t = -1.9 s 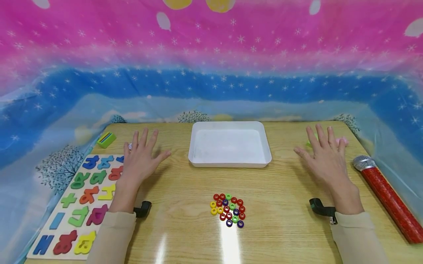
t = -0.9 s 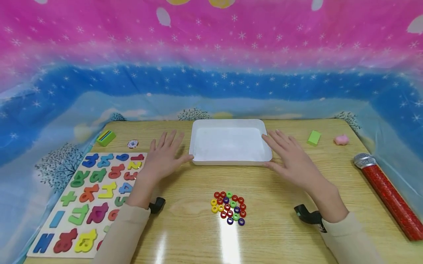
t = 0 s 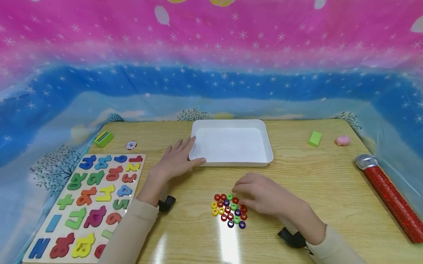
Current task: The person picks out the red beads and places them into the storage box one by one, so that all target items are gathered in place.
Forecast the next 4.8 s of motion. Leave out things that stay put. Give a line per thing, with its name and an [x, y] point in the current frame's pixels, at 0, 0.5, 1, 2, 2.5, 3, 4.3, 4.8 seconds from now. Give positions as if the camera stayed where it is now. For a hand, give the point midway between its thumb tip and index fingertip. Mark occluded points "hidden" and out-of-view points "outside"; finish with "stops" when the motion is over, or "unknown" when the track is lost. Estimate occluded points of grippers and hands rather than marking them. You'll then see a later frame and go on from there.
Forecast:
red bead: [235, 200] [235, 201] [238, 184] [245, 154] [238, 144] stops
right hand: [236, 197] [235, 202] [234, 201] [244, 157] [238, 145] [238, 146] [241, 195] [243, 201]

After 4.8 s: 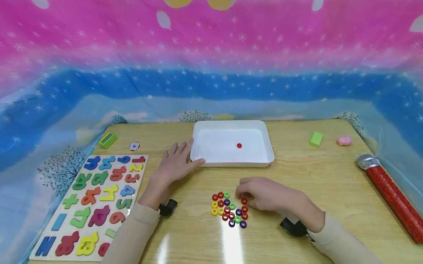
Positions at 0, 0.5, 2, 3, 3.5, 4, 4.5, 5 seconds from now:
red bead: [244, 201] [240, 195] [242, 150] stops
red bead: [245, 209] [245, 209] [245, 209] [245, 209] [245, 209] [244, 209] [241, 206] [240, 199]
right hand: [244, 200] [241, 197] [244, 152] [235, 179] [247, 201] [245, 207] [243, 209] [242, 201]

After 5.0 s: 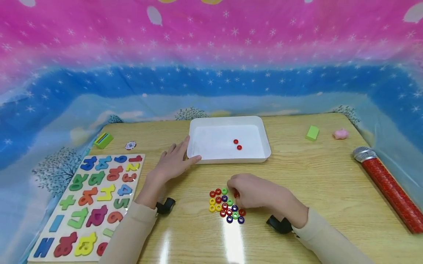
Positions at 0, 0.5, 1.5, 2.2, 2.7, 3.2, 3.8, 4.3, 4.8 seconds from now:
red bead: [237, 195] [225, 159] [225, 147] stops
red bead: [242, 212] [242, 212] [242, 212] [242, 212] [242, 212] [244, 215] [242, 211] [242, 192] [236, 159]
right hand: [238, 198] [229, 161] [229, 148] [234, 163] [241, 204] [245, 216] [245, 212] [243, 194] [237, 161]

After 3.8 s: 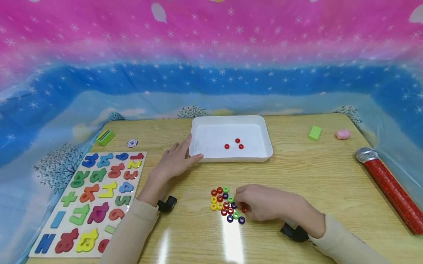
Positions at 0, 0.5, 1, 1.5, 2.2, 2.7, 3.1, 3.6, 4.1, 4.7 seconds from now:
red bead: [244, 210] [244, 191] [239, 158] [244, 137] hidden hidden [246, 141] stops
red bead: [219, 191] [219, 191] [219, 191] [219, 191] [219, 191] [219, 191] [219, 191] [219, 189] [218, 183] [223, 147]
right hand: [247, 211] [245, 193] [239, 160] [244, 140] [245, 138] [230, 157] [219, 184] [217, 192] [218, 189] [222, 151]

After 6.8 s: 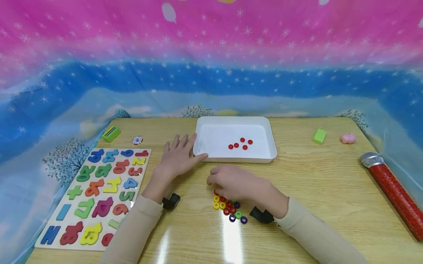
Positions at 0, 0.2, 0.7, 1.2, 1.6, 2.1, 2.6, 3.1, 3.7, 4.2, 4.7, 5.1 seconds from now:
red bead: [217, 192] [218, 188] [221, 177] [224, 166] [222, 145] [221, 139] stops
red bead: [223, 199] [223, 199] [223, 199] [223, 199] [223, 199] [223, 199] [223, 199] [223, 199] [222, 198] [224, 178] [225, 158] [230, 139]
right hand: [214, 188] [213, 191] [214, 189] [223, 170] [221, 148] [222, 140] [223, 145] [227, 167] [221, 198] [219, 195] [225, 161] [229, 141]

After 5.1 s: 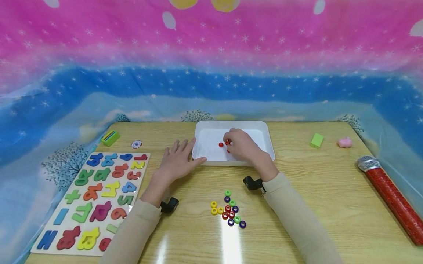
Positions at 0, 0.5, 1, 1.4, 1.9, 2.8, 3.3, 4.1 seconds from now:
red bead: [228, 208] [228, 208] [228, 208] [228, 208] [228, 208] [226, 209] [225, 209] [234, 149]
right hand: [227, 144] [228, 142] [228, 145] [231, 157] [228, 198] [225, 210] [224, 211] [232, 152]

